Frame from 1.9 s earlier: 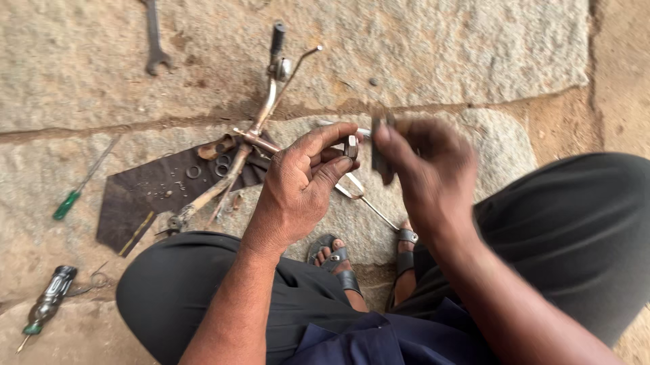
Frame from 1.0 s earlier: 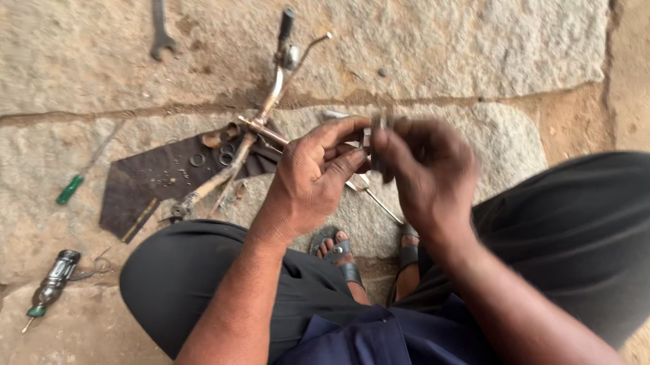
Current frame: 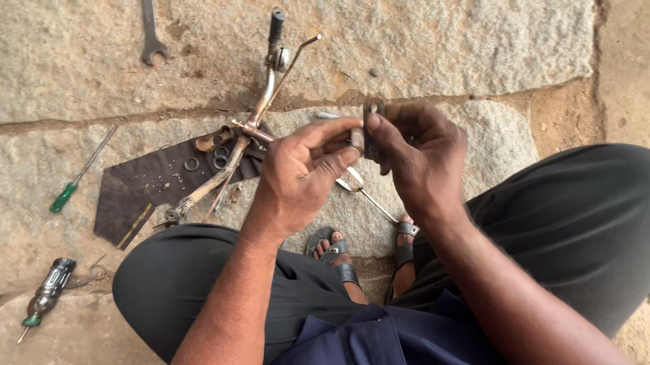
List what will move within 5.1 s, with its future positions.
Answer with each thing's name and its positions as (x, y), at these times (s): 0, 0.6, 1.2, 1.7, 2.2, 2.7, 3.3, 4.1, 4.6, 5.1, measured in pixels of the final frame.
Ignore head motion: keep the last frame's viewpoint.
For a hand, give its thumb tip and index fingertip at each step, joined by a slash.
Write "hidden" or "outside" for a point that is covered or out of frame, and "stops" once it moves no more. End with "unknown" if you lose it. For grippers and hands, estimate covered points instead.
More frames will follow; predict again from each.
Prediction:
metal hex nut: (356, 141) (356, 143) (346, 143) (355, 139) (357, 140) (349, 138) (351, 140) (340, 136) (357, 143) (353, 136)
flat slotted metal blade: (373, 129) (369, 143) (376, 137) (375, 158) (369, 127) (385, 123) (372, 132) (375, 137) (372, 166) (365, 134)
left hand: (356, 154)/(356, 123) (356, 156)/(356, 128) (350, 150)/(349, 126) (349, 149)/(342, 101) (352, 155)/(349, 105) (348, 151)/(343, 101) (351, 151)/(346, 126) (341, 140)/(342, 120) (353, 149)/(360, 128) (354, 154)/(350, 114)
right hand: (375, 125)/(381, 123) (374, 135)/(380, 135) (373, 128)/(378, 134) (367, 136)/(373, 133) (375, 121)/(380, 119) (390, 113)/(393, 110) (375, 131)/(380, 125) (377, 131)/(383, 129) (368, 145)/(380, 141) (376, 134)/(382, 132)

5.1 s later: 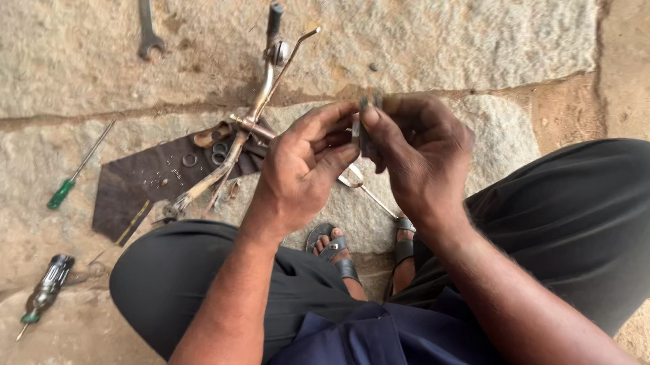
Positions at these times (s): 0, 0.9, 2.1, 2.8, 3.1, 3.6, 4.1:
flat slotted metal blade: (369, 127) (381, 134) (375, 150) (379, 134) (374, 110) (381, 144) (367, 129)
left hand: (356, 148)/(353, 106) (349, 143)/(339, 91) (350, 142)/(351, 116) (353, 145)/(342, 89) (357, 149)/(344, 92) (354, 141)/(335, 82) (355, 143)/(352, 100)
right hand: (380, 127)/(386, 125) (382, 125)/(390, 124) (369, 127)/(377, 119) (382, 127)/(389, 127) (375, 106)/(379, 101) (374, 120)/(383, 120) (360, 120)/(373, 113)

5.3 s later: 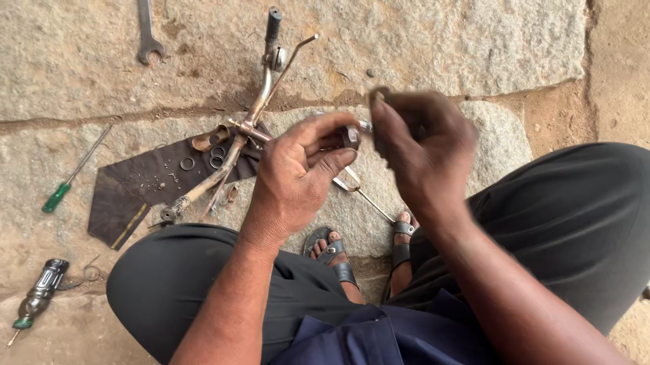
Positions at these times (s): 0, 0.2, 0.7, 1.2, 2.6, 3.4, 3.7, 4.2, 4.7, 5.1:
metal hex nut: (351, 138) (354, 136) (358, 143) (347, 134) (372, 147) (371, 147) (369, 144) (373, 148) (358, 139) (363, 141)
flat slotted metal blade: (379, 120) (372, 145) (366, 114) (382, 135) (380, 114) (390, 113) (376, 132) (392, 111) (392, 147) (394, 151)
left hand: (353, 152)/(351, 115) (354, 153)/(346, 102) (356, 154)/(349, 105) (354, 143)/(347, 102) (372, 155)/(377, 139) (363, 148)/(370, 135) (366, 153)/(374, 140) (369, 162)/(371, 132) (362, 150)/(348, 99) (362, 153)/(349, 91)
right hand: (379, 109)/(381, 108) (368, 126)/(380, 130) (375, 115)/(381, 112) (381, 126)/(388, 132) (388, 115)/(396, 112) (396, 112)/(404, 111) (383, 134)/(394, 133) (394, 105)/(397, 106) (391, 126)/(398, 126) (390, 126)/(396, 125)

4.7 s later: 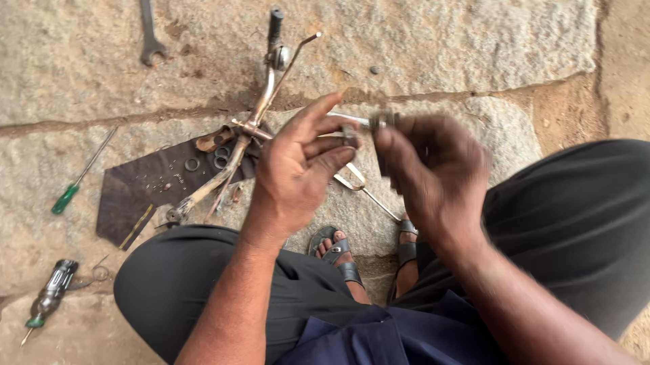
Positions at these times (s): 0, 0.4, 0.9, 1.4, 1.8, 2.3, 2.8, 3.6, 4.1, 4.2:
metal hex nut: (349, 137) (354, 138) (367, 144) (351, 132) (350, 132) (364, 136) (359, 140) (355, 138) (346, 129) (345, 129)
flat slotted metal blade: (383, 144) (385, 148) (377, 130) (380, 145) (374, 150) (377, 131) (376, 114) (372, 115) (400, 118) (387, 120)
left hand: (353, 148)/(338, 97) (354, 151)/(339, 89) (364, 162)/(359, 102) (351, 147)/(342, 102) (350, 143)/(343, 108) (365, 157)/(356, 110) (360, 154)/(351, 95) (360, 154)/(344, 95) (348, 147)/(349, 114) (347, 147)/(345, 111)
right hand: (381, 123)/(389, 123) (380, 123)/(386, 122) (369, 115)/(382, 121) (379, 140)/(386, 132) (369, 131)/(378, 126) (372, 122)/(385, 118) (378, 112)/(390, 106) (374, 110)/(383, 104) (398, 115)/(405, 108) (391, 127)/(398, 124)

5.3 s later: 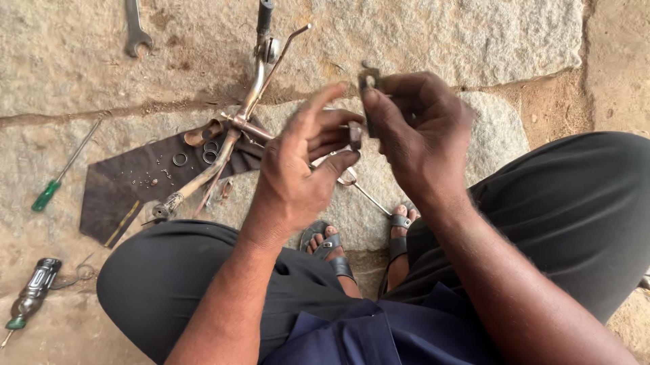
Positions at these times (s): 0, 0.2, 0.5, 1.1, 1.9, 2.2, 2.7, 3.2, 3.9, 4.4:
metal hex nut: (355, 136) (357, 134) (349, 133) (362, 144) (350, 132) (340, 127) (348, 127) (339, 132) (351, 137) (346, 129)
flat slotted metal blade: (371, 103) (374, 141) (380, 139) (373, 103) (369, 142) (373, 124) (391, 118) (369, 122) (366, 107) (391, 117)
left hand: (358, 149)/(340, 85) (358, 150)/(336, 79) (354, 145)/(329, 79) (360, 157)/(342, 83) (354, 142)/(336, 86) (348, 142)/(320, 78) (347, 146)/(348, 114) (349, 145)/(327, 93) (354, 148)/(325, 83) (346, 146)/(343, 105)
right hand: (375, 104)/(383, 97) (364, 120)/(376, 115) (373, 119)/(382, 119) (377, 108)/(387, 102) (373, 129)/(378, 121) (372, 113)/(379, 116) (393, 117)/(396, 112) (372, 121)/(378, 115) (369, 104)/(375, 96) (391, 107)/(395, 100)

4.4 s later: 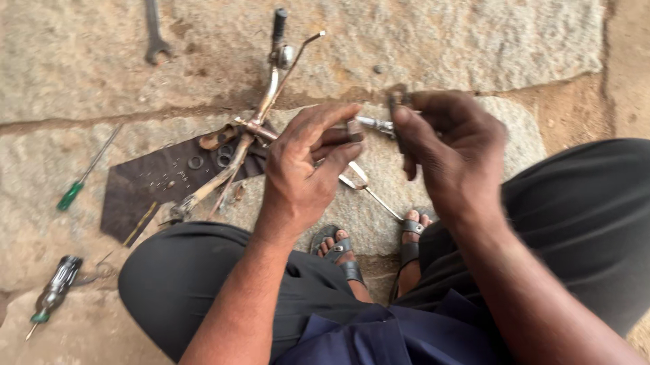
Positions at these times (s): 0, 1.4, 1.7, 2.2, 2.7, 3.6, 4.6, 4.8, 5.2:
metal hex nut: (354, 131) (358, 134) (353, 132) (355, 131) (363, 136) (376, 141) (361, 132) (375, 143) (368, 143)
flat slotted metal blade: (400, 120) (382, 144) (390, 109) (387, 116) (380, 138) (380, 115) (385, 145) (377, 113) (376, 116)
left hand: (355, 147)/(353, 107) (364, 151)/(361, 123) (360, 146)/(356, 111) (361, 148)/(356, 113) (363, 151)/(360, 116) (373, 160)/(374, 134) (370, 149)/(335, 78) (376, 159)/(358, 87) (376, 158)/(352, 85)
right hand: (400, 109)/(404, 102) (378, 118)/(390, 119) (397, 111)/(403, 111) (392, 116)/(399, 116) (378, 125)/(384, 123) (384, 117)/(392, 114) (385, 126)/(393, 126) (385, 122)/(391, 119) (380, 125)/(388, 119)

